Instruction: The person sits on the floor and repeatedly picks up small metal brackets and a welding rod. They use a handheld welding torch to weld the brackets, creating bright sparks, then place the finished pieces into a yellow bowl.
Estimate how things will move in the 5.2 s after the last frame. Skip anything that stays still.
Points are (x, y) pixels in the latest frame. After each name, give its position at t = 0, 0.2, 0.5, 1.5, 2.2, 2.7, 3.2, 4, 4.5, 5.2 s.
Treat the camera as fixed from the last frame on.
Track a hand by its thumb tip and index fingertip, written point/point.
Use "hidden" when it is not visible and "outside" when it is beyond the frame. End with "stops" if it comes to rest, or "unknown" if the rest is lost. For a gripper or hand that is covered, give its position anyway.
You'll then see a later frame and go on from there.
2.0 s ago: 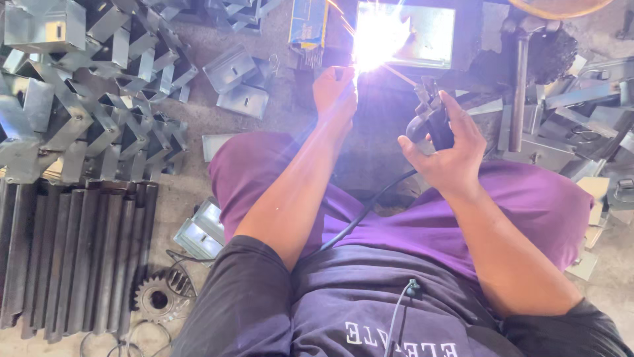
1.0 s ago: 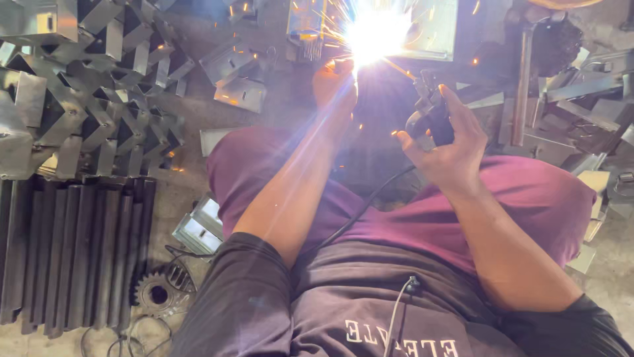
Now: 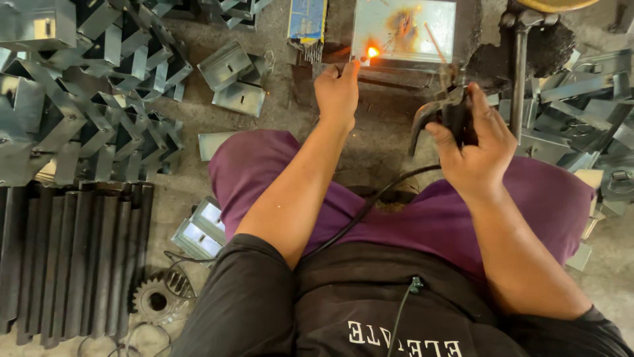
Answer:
black welding electrode holder with rod: (455, 111) (430, 121) (354, 130) (348, 111) (353, 101) (605, 84) (568, 109) (569, 101) (553, 99) (576, 108)
galvanized metal box with scorch mark: (404, 32) (404, 32) (404, 32) (404, 32) (404, 32) (404, 32) (413, 35) (390, 61) (371, 60) (394, 87)
small metal tab with hole: (363, 61) (370, 57) (370, 57) (370, 57) (370, 57) (370, 57) (363, 64) (364, 19) (360, 82) (369, 97)
left hand: (354, 59)/(355, 70) (355, 67)/(362, 84) (407, 114)/(396, 123) (346, 95)/(366, 69) (382, 91)/(383, 73) (404, 138)/(407, 136) (479, 94)/(473, 68) (389, 103)/(377, 81) (246, 56)/(243, 53) (371, 76)/(369, 68)
right hand: (426, 124)/(474, 82) (406, 140)/(446, 97) (345, 147)/(360, 108) (338, 126)/(352, 82) (345, 119)/(352, 86) outside/(607, 73) (623, 85)/(581, 93) (618, 78)/(584, 85) (596, 80)/(556, 88) (613, 83)/(585, 92)

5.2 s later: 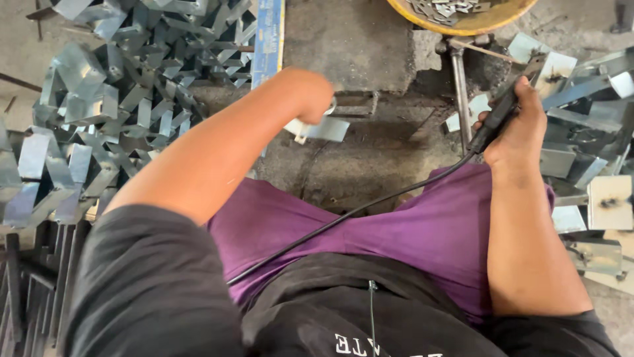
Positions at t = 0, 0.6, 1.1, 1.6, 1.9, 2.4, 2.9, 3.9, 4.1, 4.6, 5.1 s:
black welding electrode holder with rod: (503, 109) (501, 115) (498, 113) (442, 97) (419, 97) (416, 93) (412, 91) (378, 136) (369, 143) stops
galvanized metal box with scorch mark: (319, 125) (323, 38) (327, 93) stops
small metal tab with hole: (301, 136) (363, 73) (353, 56) (357, 55) (357, 55) (357, 55) (357, 55) (357, 55) (357, 55) (357, 55) hidden
small metal tab with hole: hidden hidden hidden (312, 151) (329, 152) (322, 142) (326, 142) (289, 124) stops
left hand: (308, 118)/(309, 112) (317, 82)/(323, 91) (358, 112)/(363, 128) (319, 152)/(322, 144) (333, 155)/(333, 149) (331, 145)/(333, 143) (332, 146)/(324, 130) (314, 124)/(315, 132) stops
right hand: (527, 82)/(507, 94) (521, 87)/(507, 95) (515, 86)/(507, 93) (414, 109)/(450, 78) (391, 111)/(425, 68) (389, 108)/(422, 69) (387, 108)/(417, 67) (359, 152)/(374, 112) (355, 157)/(362, 118) stops

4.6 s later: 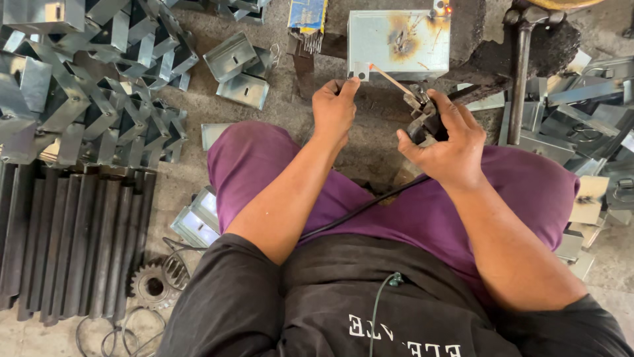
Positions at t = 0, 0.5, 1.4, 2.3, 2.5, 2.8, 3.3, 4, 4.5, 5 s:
black welding electrode holder with rod: (428, 117) (428, 118) (427, 120) (443, 108) (467, 94) (350, 151) (305, 146) (292, 137) (290, 137) (296, 135)
left hand: (354, 77)/(352, 92) (355, 78)/(354, 92) (357, 77)/(357, 86) (358, 77)/(357, 85) (363, 86)/(362, 93) (403, 134)/(403, 121) (397, 110)/(418, 102) (388, 89)/(414, 74) (361, 115)/(375, 82) (366, 109)/(378, 85)
right hand: (403, 133)/(432, 90) (404, 134)/(431, 91) (402, 132)/(429, 92) (412, 116)/(444, 87) (448, 100)/(483, 60) (373, 156)/(388, 117) (347, 151)/(355, 113) (341, 144)/(350, 106) stops

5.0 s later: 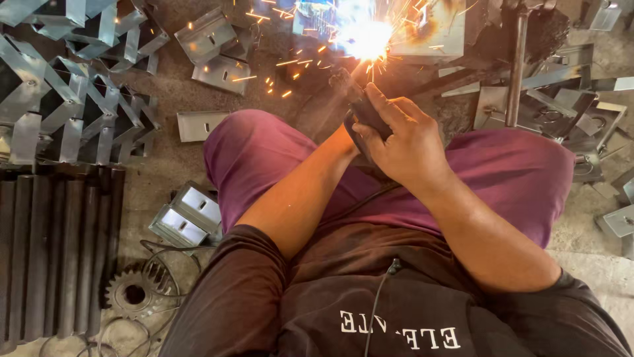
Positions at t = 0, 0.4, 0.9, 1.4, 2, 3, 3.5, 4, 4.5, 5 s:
black welding electrode holder with rod: (364, 109) (493, 79) outside (612, 232) (576, 224) stops
galvanized metal box with scorch mark: (414, 27) (414, 27) (412, 12) (539, 33) hidden hidden hidden hidden hidden hidden
small metal tab with hole: (378, 58) (378, 58) (381, 36) hidden hidden hidden hidden hidden hidden hidden
open metal box with ring: hidden hidden hidden hidden hidden hidden hidden (460, 188) (435, 192) (435, 163)
left hand: (359, 95)/(371, 70) (407, 118)/(406, 100) (373, 62)/(369, 55) (422, 45)/(410, 55) outside (383, 25)/(370, 14) (389, 30)/(383, 17) (416, 31)/(408, 19) (414, 30)/(403, 19) (403, 36)/(392, 27)
right hand: (356, 127)/(369, 85) (524, 58)/(517, 37) outside/(610, 160) (564, 236)/(546, 224) (488, 246)/(466, 241) (500, 201)/(499, 205) (487, 186)/(506, 171) (474, 191)/(471, 192) (435, 207)/(430, 208) (450, 221)/(452, 212)

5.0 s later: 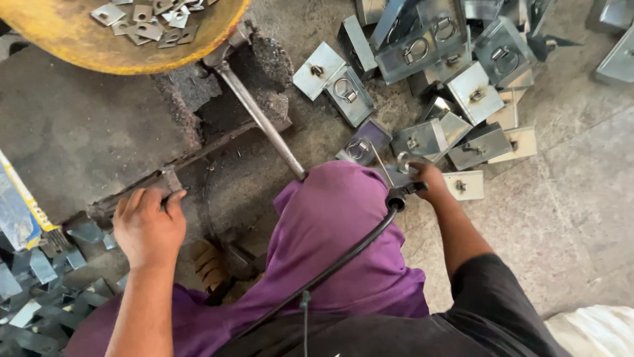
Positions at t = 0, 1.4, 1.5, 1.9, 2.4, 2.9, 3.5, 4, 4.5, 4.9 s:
black welding electrode holder with rod: (404, 194) (404, 194) (404, 194) (404, 194) (404, 194) (404, 194) (404, 194) (404, 194) (404, 194) (429, 122)
galvanized metal box with ring: (404, 167) (139, 195) (138, 193) (139, 185) (131, 192) (120, 188) (81, 226) stops
small metal tab with hole: hidden hidden hidden hidden hidden hidden (161, 148) (180, 192) (147, 187) (147, 188)
left hand: (179, 191)/(163, 202) (147, 207)/(135, 197) (144, 211)/(131, 200) (148, 209)/(129, 203) (135, 211)/(121, 206) (130, 206)/(118, 201) (120, 216)/(136, 190) (174, 196)/(182, 191) (147, 197)/(154, 194) (146, 195)/(158, 194)
right hand: (410, 175)/(407, 164) (172, 117)/(168, 103) (179, 122)/(168, 102) (196, 119)/(184, 90) outside (209, 5)/outside (158, 137)/(149, 132) (186, 190)/(174, 192) (429, 79)/(473, 45) (450, 67)/(442, 59)

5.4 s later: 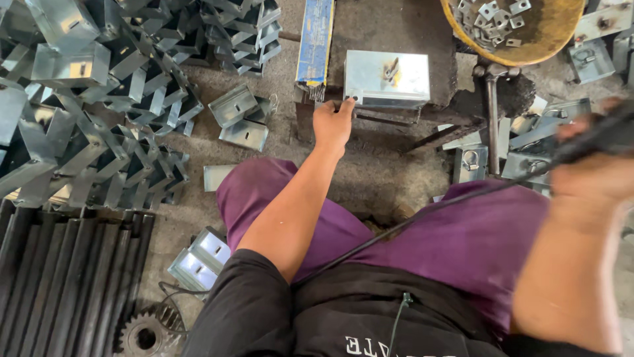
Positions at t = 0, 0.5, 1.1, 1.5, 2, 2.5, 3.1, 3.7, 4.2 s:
black welding electrode holder with rod: (597, 137) (420, 124) (414, 127) (415, 128) (411, 126) (414, 125) (423, 129) (430, 129) (346, 140)
left hand: (351, 99)/(352, 113) (351, 102)/(351, 115) (352, 104)/(352, 116) (353, 103)/(353, 114) (352, 102)/(352, 114) (353, 107)/(352, 108) (355, 99)/(350, 105) (352, 98)/(352, 111) (273, 70)/(276, 83)
right hand: (632, 130)/(607, 113) (390, 151)/(429, 110) (385, 154)/(422, 110) (385, 155)/(421, 110) (384, 154)/(421, 111) (385, 153)/(421, 108) (391, 156)/(427, 108) (412, 138)/(450, 105) (359, 166)/(355, 144)

